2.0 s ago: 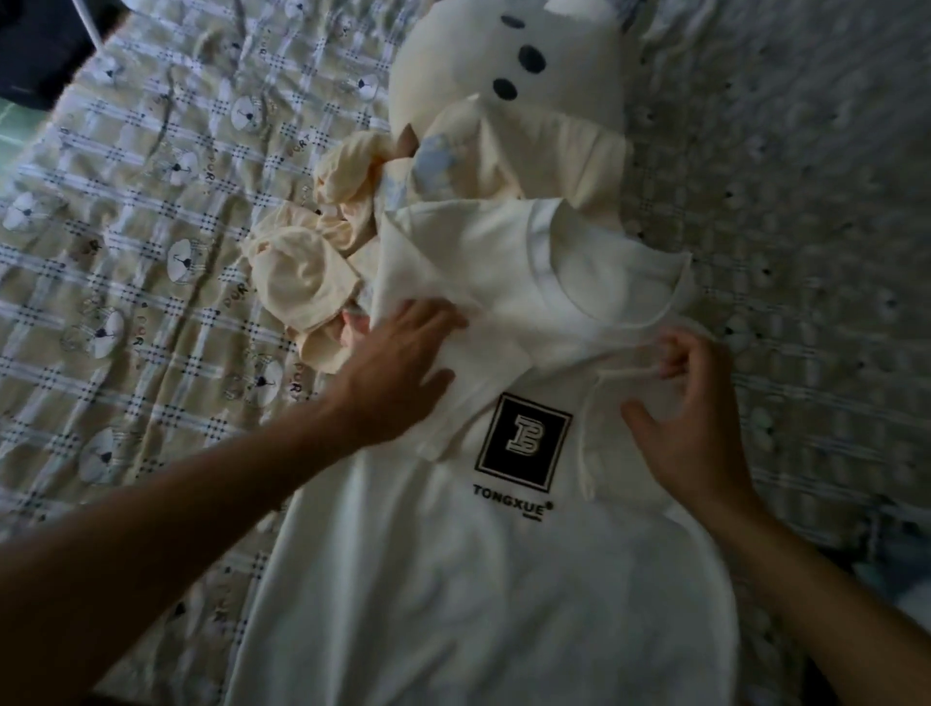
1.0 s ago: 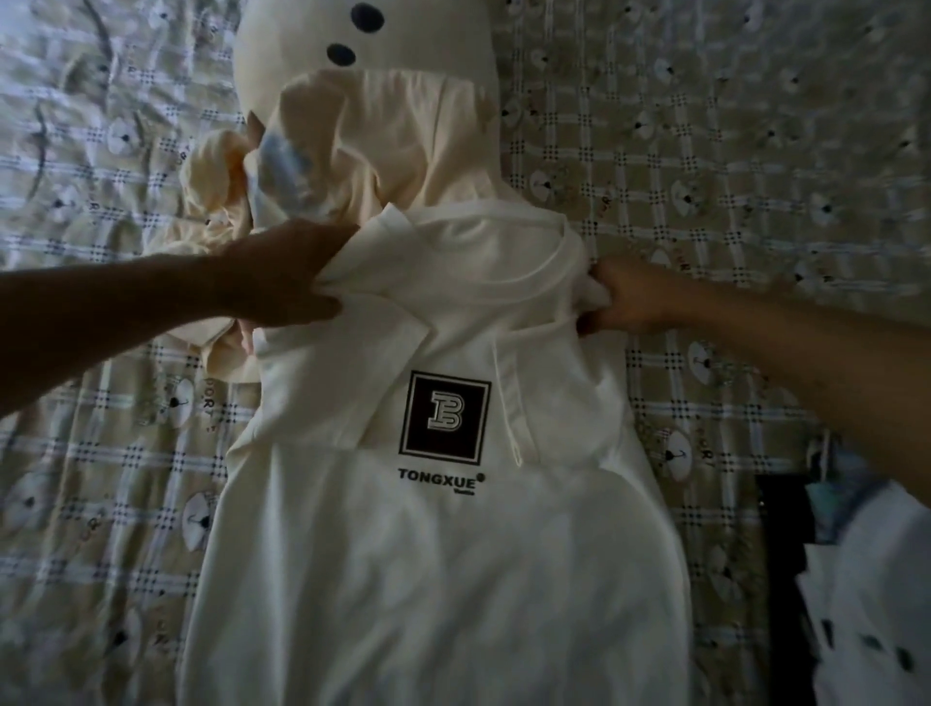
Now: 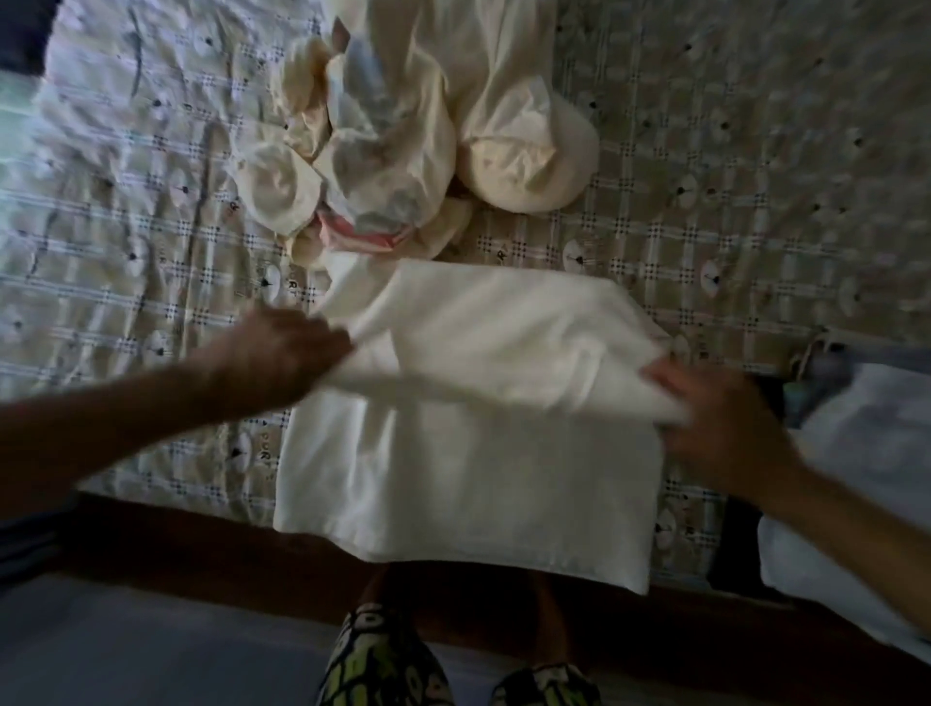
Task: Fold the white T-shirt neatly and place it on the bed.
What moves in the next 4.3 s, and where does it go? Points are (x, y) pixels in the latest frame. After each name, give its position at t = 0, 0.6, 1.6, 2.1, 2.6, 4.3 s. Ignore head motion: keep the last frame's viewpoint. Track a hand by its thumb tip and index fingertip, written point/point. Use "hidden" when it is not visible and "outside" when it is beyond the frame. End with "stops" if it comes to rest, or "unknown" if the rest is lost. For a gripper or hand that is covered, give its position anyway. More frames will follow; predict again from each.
white T-shirt with black logo: (480, 415) (474, 422) (475, 411) (478, 413) (484, 336) (497, 332)
left hand: (334, 382)/(356, 353) (356, 317)/(338, 317) (326, 273)/(327, 266) (379, 310)/(363, 290) (339, 197)/(304, 180) (621, 464)/(636, 417)
right hand: (650, 415)/(630, 368) (607, 352)/(628, 354) (670, 332)/(663, 318) (629, 354)/(635, 328) (656, 249)/(684, 230) (599, 229)/(599, 204)

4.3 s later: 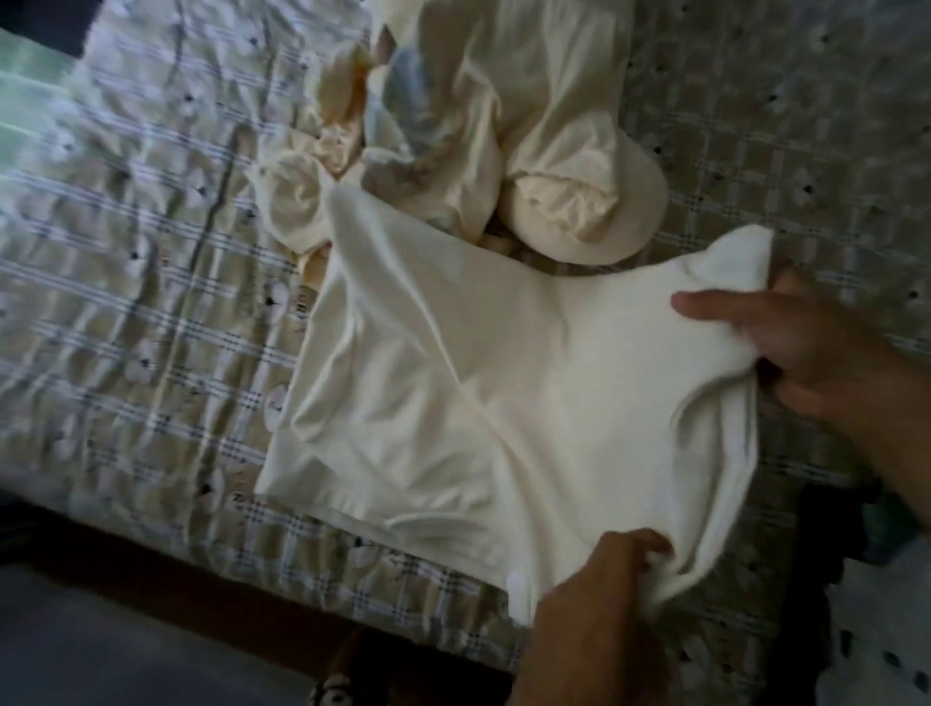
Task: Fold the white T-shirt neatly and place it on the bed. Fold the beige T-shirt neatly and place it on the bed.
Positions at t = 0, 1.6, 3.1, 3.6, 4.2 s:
white T-shirt with black logo: (524, 408) outside outside stops
beige printed T-shirt: (444, 131) (444, 131) (444, 131) (462, 163) (534, 242)
left hand: (666, 611)/(695, 557) outside (849, 515)/(834, 415) (434, 256)/(407, 189) (394, 170)/(379, 68)
right hand: (667, 302)/(668, 270) outside outside (491, 288)/(547, 212) (370, 262)/(365, 224)

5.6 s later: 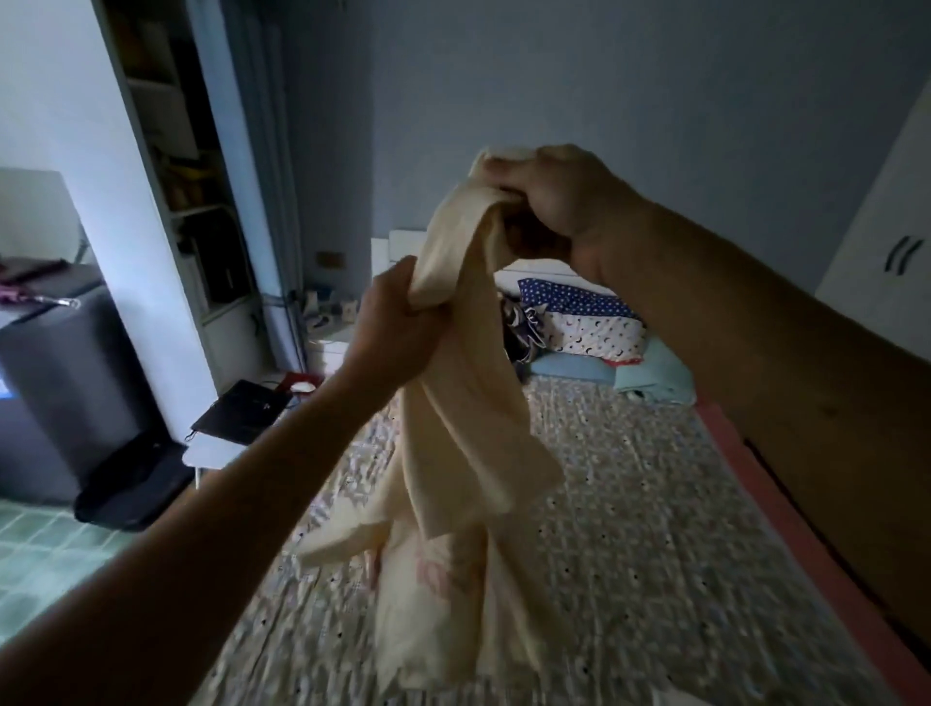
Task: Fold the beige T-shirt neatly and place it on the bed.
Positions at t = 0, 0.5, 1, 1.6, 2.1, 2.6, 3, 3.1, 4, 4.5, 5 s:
beige printed T-shirt: (458, 451) (465, 462) (473, 472) (544, 549) (505, 399) (510, 437) (495, 453) (487, 457) (480, 478) (458, 559) (443, 613)

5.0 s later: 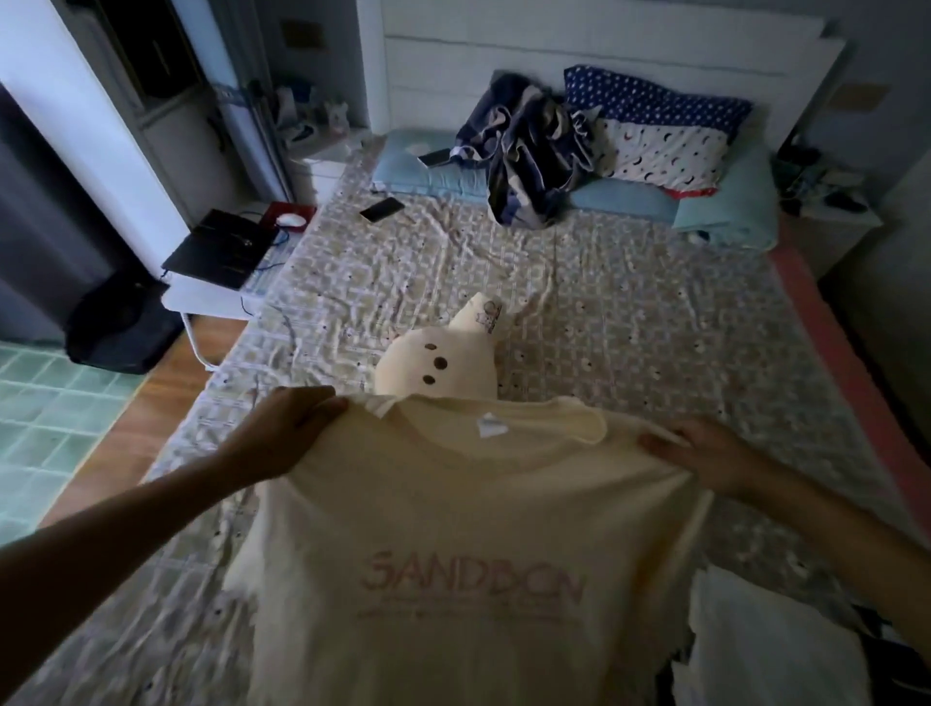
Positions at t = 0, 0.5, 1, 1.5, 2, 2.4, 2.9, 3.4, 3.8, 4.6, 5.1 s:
beige printed T-shirt: (473, 590) (461, 534) (461, 559) (484, 549) (492, 555) (473, 558) (464, 564) (446, 564) (423, 553) (426, 564) (423, 568)
left hand: (348, 391)/(328, 427) (401, 405)/(388, 421) (550, 492)/(552, 474) (587, 547)/(578, 500) (587, 562)/(581, 513) (557, 607)/(547, 556) (447, 539)/(445, 535) (344, 491)/(340, 507) (283, 493)/(285, 492) (301, 504)/(291, 496) (282, 477)/(285, 481)
right hand: (641, 437)/(644, 451) (554, 421)/(564, 432) (600, 520)/(622, 511) (659, 537)/(671, 531) (637, 526)/(639, 477) (550, 520)/(556, 482) (563, 535)/(588, 511) (406, 506)/(401, 474) (346, 530)/(350, 497) (354, 542)/(354, 496) (352, 542)/(352, 497)

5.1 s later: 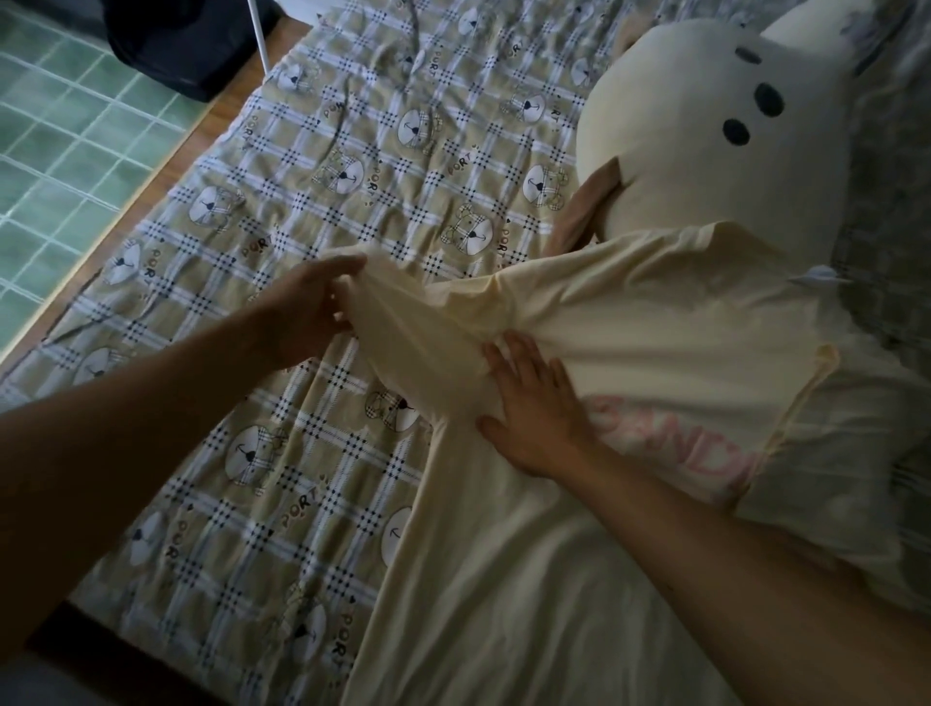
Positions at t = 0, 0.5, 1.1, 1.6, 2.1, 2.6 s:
beige printed T-shirt: (618, 509) (612, 501) (609, 502) (555, 476) (518, 462) (526, 465)
left hand: (377, 259)/(377, 274) (406, 338)/(412, 315) (360, 331)/(326, 319) (340, 312)/(342, 305) (365, 353)/(371, 290) (326, 343)/(339, 335)
right hand: (477, 413)/(490, 336) (476, 416)/(488, 337) (472, 406)/(485, 340) (348, 293)/(347, 297) (364, 206)/(339, 191) (370, 203)/(338, 193)

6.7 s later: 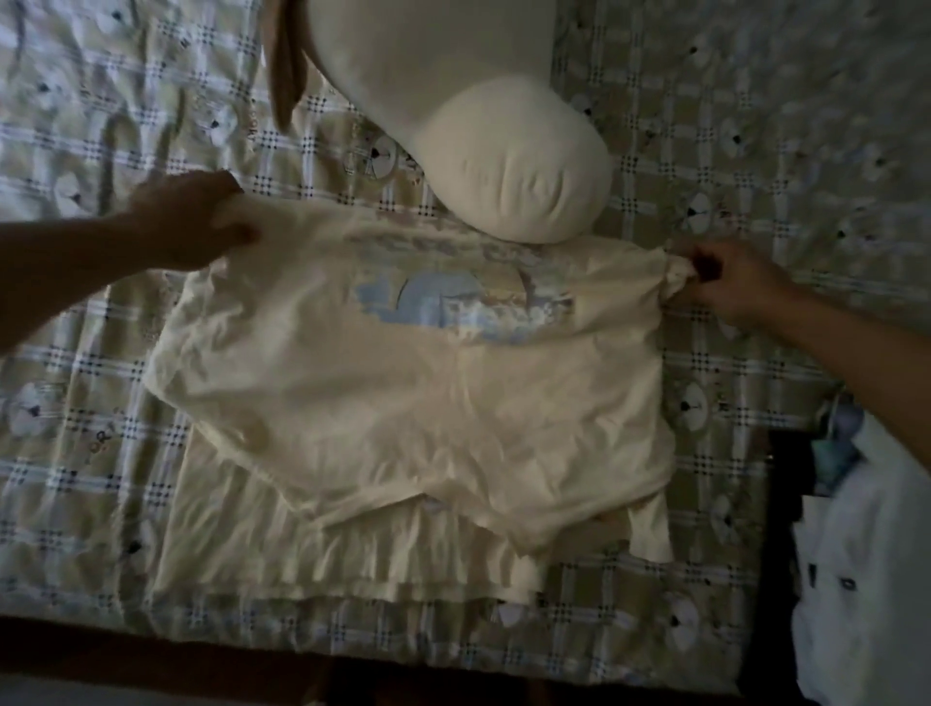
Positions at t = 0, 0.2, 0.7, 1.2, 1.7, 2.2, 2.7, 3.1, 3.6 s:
beige printed T-shirt: (422, 386) (414, 388) (408, 390) (428, 395) (433, 391) (430, 398) (426, 419) (408, 417) (421, 429)
left hand: (249, 237)/(231, 208) (248, 249)/(216, 209) (242, 259)/(194, 194) (310, 405)/(281, 361) (269, 381)/(244, 385) (203, 423)/(181, 390) (231, 540)/(198, 539) (514, 499)/(518, 427) (555, 585)/(577, 513)
right hand: (662, 297)/(669, 276) (679, 274)/(682, 260) (696, 284)/(715, 247) (732, 291)/(732, 293) (618, 439)/(614, 411) (644, 474)/(643, 445) (633, 577)/(635, 535) (654, 327)/(685, 310) (563, 366)/(588, 310)

